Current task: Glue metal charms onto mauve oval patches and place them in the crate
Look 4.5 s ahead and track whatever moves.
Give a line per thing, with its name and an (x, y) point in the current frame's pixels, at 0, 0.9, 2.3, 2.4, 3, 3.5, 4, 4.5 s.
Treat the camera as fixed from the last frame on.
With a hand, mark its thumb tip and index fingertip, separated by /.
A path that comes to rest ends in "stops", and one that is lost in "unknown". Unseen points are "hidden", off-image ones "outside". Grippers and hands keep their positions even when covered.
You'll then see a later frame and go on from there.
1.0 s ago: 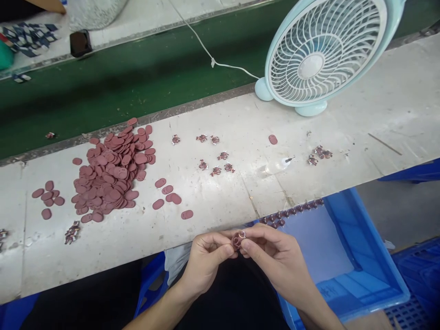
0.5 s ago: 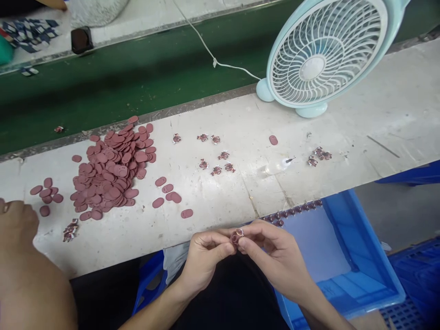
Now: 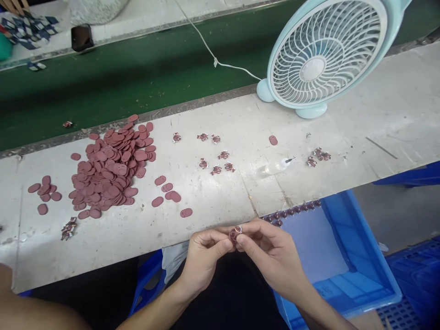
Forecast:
mauve oval patch with metal charm: (234, 236) (293, 240) (280, 233) (280, 233) hidden hidden hidden hidden
plain mauve oval patch: (186, 213) (191, 211) (191, 227) (194, 226) (143, 209) (144, 200) (150, 203) (151, 205)
translucent glue bottle: (273, 168) (273, 168) (273, 168) (273, 168) (272, 172) (221, 194) (229, 198) (228, 201)
left hand: (233, 241)/(233, 248) (187, 217)/(187, 206) (185, 227)/(188, 218) (186, 231)/(192, 216) (161, 210)/(169, 200) (167, 205)/(178, 192) (174, 209)/(184, 195) (174, 210)/(185, 196)
right hand: (239, 238)/(235, 236) (292, 241)/(292, 240) (313, 231)/(309, 231) (311, 225)/(301, 225) (268, 160)/(262, 159) (194, 194)/(195, 185) (200, 195)/(206, 190) (201, 196)/(200, 187)

